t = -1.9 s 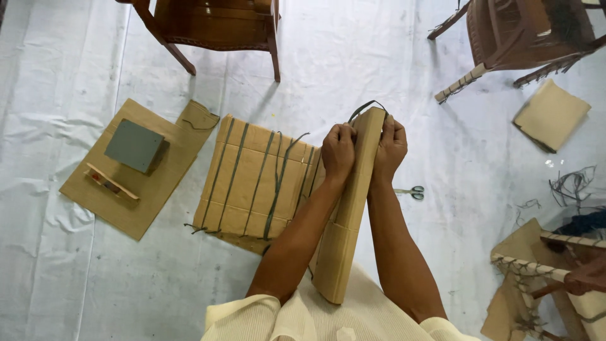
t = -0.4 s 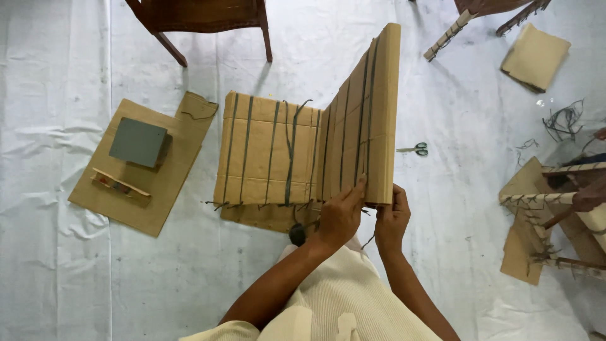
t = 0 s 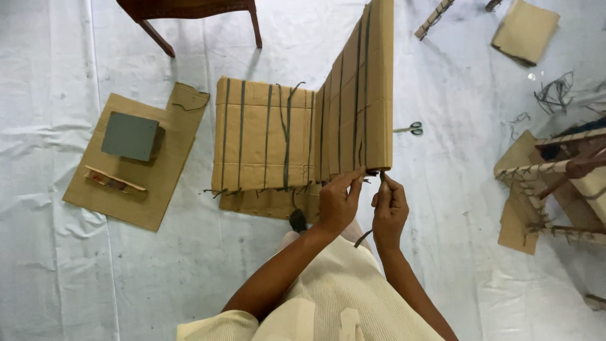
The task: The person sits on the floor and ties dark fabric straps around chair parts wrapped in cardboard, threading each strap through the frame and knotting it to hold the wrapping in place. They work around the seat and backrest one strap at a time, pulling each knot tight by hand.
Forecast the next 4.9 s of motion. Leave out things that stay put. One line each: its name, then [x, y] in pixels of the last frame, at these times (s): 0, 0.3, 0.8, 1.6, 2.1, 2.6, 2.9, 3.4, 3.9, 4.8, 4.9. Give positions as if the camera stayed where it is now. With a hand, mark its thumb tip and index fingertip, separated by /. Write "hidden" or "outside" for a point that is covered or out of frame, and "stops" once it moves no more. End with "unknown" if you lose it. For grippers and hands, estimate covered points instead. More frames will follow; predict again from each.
dark fabric strap: [365, 133] [364, 136] [362, 137] [358, 141] [364, 140] [361, 141] [360, 139] [358, 142] stops
left hand: [361, 178]/[364, 166] [363, 188]/[364, 182] [363, 197]/[364, 194] [362, 206]/[362, 200] [354, 207]/[360, 199] [356, 202]/[362, 199] [354, 174]/[359, 174] [359, 180]/[359, 188] [351, 198]/[345, 195] [316, 140]/[323, 161] [314, 132]/[319, 153]
right hand: [384, 185]/[379, 178] [373, 203]/[369, 194] [361, 213]/[357, 203] [363, 187]/[366, 189] [368, 189]/[369, 186] [369, 192]/[367, 184] [369, 191]/[368, 188] [365, 187]/[366, 191] [363, 193]/[365, 196] [367, 195]/[365, 186] [373, 194]/[370, 185]

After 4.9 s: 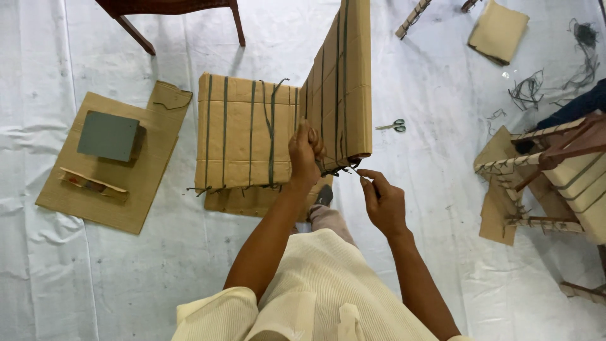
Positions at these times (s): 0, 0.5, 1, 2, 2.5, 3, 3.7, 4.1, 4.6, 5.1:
left hand: [304, 120]/[310, 141] [314, 102]/[317, 127] [300, 116]/[306, 136] [323, 155]/[333, 162] [346, 159]/[343, 160] [347, 166]/[346, 165] [343, 168]/[340, 163] [340, 164]/[338, 162] [338, 144]/[338, 146] [338, 139]/[340, 139]
right hand: [364, 179]/[361, 171] [365, 186]/[360, 176] [363, 189]/[354, 182] [349, 174]/[346, 166] [351, 169]/[347, 169] [351, 169]/[350, 166] [347, 176]/[343, 171] [347, 174]/[346, 174] [355, 178]/[356, 176] [352, 187]/[351, 184]

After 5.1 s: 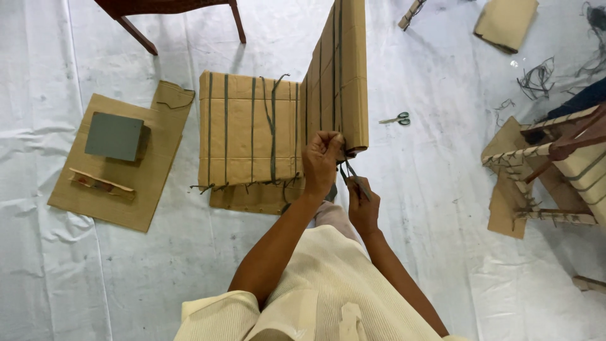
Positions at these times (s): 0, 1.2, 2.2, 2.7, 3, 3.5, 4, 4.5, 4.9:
left hand: [337, 136]/[339, 136] [353, 156]/[321, 129] [272, 235]/[266, 232] [269, 249]/[268, 246] [275, 241]/[271, 240] [277, 244]/[275, 243] [264, 245]/[262, 246] [238, 223]/[237, 223] [244, 225]/[244, 225]
right hand: [352, 184]/[351, 181] [341, 220]/[342, 214] [351, 234]/[351, 234] [356, 235]/[357, 235] [357, 234]/[358, 233] [365, 234]/[365, 233] [361, 229]/[360, 231] [324, 239]/[324, 240] [321, 236]/[321, 237]

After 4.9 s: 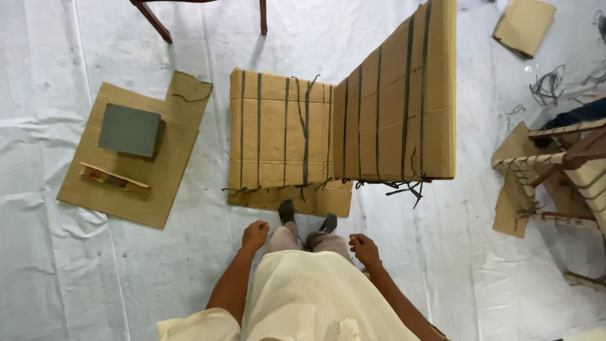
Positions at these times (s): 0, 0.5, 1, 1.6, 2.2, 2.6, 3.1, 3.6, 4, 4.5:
cardboard-wrapped chair: [336, 129] [336, 129] [336, 129] [336, 129] [334, 128] [331, 129] [332, 148] [333, 151] [330, 142] [336, 142]
dark fabric strap: [307, 138] [307, 138] [307, 138] [307, 138] [307, 138] [307, 138] [307, 138] [307, 138] [300, 163] [313, 171]
left hand: [268, 224]/[267, 223] [270, 223]/[269, 223] [274, 229]/[272, 227] [268, 226]/[257, 213] [244, 168]/[233, 166] [242, 165]/[240, 159] [226, 148]/[226, 144] [235, 142]/[235, 141] [303, 167]/[294, 159] [304, 203]/[302, 200]
right hand: [352, 237]/[350, 237] [349, 241]/[347, 241] [353, 246]/[351, 247] [363, 213]/[369, 209] [345, 167]/[348, 170] [348, 163]/[355, 160] [339, 170]/[346, 169] [335, 168]/[342, 165] [328, 165]/[339, 160] [324, 183]/[319, 175]

